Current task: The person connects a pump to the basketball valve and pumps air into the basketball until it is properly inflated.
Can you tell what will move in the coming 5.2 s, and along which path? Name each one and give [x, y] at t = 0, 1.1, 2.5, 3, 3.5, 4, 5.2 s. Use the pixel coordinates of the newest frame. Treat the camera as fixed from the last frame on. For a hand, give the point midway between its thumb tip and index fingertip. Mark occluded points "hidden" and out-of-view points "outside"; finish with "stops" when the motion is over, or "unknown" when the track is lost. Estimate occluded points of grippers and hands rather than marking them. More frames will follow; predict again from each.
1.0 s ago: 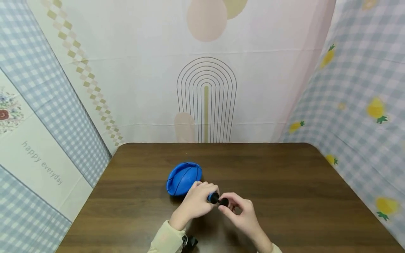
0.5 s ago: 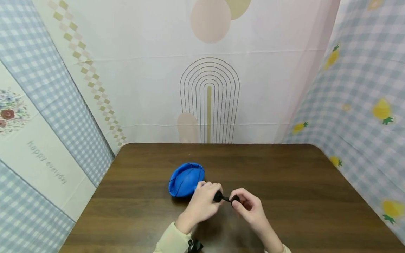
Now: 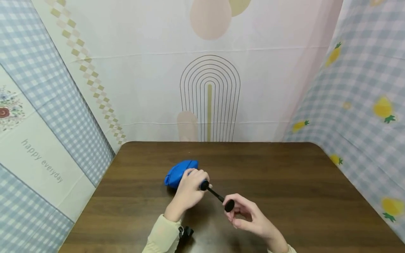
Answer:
deflated blue basketball: [180, 174] [184, 175] [189, 178] [187, 176] [192, 178] [185, 175] [192, 177]
blue and black hand pump: [205, 186] [209, 189] [218, 195] [213, 192] [219, 196] [209, 189] [219, 196]
left hand: [211, 185] [214, 186] [225, 198] [220, 192] [225, 197] [217, 187] [226, 197]
right hand: [228, 211] [230, 218] [226, 202] [236, 216] [226, 202] [227, 211] [222, 205]

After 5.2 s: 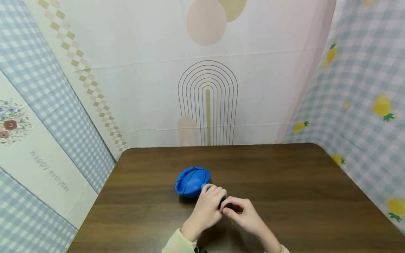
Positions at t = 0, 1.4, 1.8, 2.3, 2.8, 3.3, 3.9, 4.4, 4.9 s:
deflated blue basketball: [192, 181] [182, 179] [192, 182] [189, 179] [195, 182] [192, 180] [192, 181] [187, 178] [182, 185]
blue and black hand pump: [220, 200] [206, 190] [221, 201] [213, 195] [221, 202] [217, 199] [218, 202] [211, 194] [210, 194]
left hand: [227, 201] [215, 188] [226, 200] [220, 192] [226, 202] [223, 199] [225, 203] [218, 194] [214, 195]
right hand: [223, 209] [228, 213] [226, 211] [229, 216] [227, 212] [229, 217] [224, 211] [230, 222] [214, 207]

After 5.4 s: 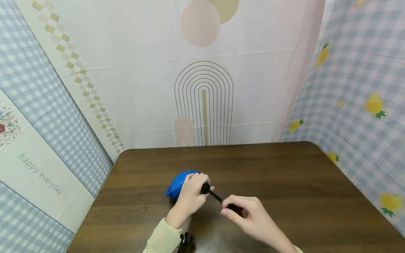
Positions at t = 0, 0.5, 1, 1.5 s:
right hand: [223, 211] [209, 198] [220, 198] [213, 198]

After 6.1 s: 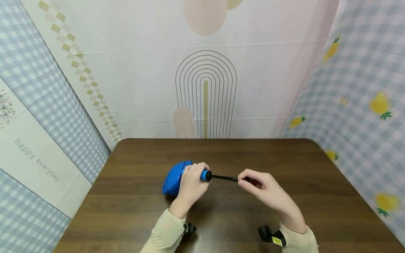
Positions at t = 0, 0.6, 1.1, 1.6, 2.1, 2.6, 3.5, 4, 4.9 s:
deflated blue basketball: [175, 179] [179, 179] [163, 170] [172, 176] [169, 176] [175, 177] stops
right hand: [239, 182] [219, 186] [232, 182] [215, 186] [231, 183] [220, 180] [219, 181] [219, 180] [231, 179]

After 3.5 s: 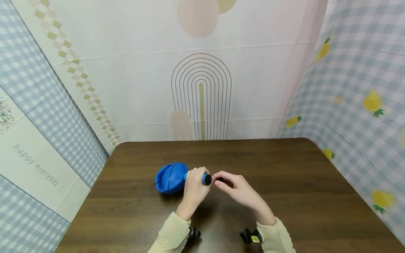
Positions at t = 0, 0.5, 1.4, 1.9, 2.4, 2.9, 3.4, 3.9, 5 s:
blue and black hand pump: [206, 179] [206, 180] [202, 180] [203, 180] [201, 177] [203, 177] [202, 176] [201, 174] [196, 177]
left hand: [212, 176] [215, 178] [205, 178] [208, 178] [205, 175] [211, 178] [211, 177] [207, 175] [204, 177]
right hand: [215, 182] [215, 181] [226, 179] [212, 181] [216, 180] [216, 179] [214, 178] [226, 180] [217, 179]

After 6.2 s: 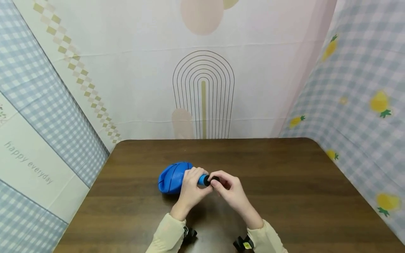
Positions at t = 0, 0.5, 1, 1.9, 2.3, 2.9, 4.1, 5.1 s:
blue and black hand pump: [203, 180] [203, 179] [203, 179] [200, 177] [198, 176] [202, 178] [193, 173] [197, 176]
left hand: [215, 179] [212, 180] [215, 179] [211, 178] [205, 175] [212, 178] [201, 174] [204, 177]

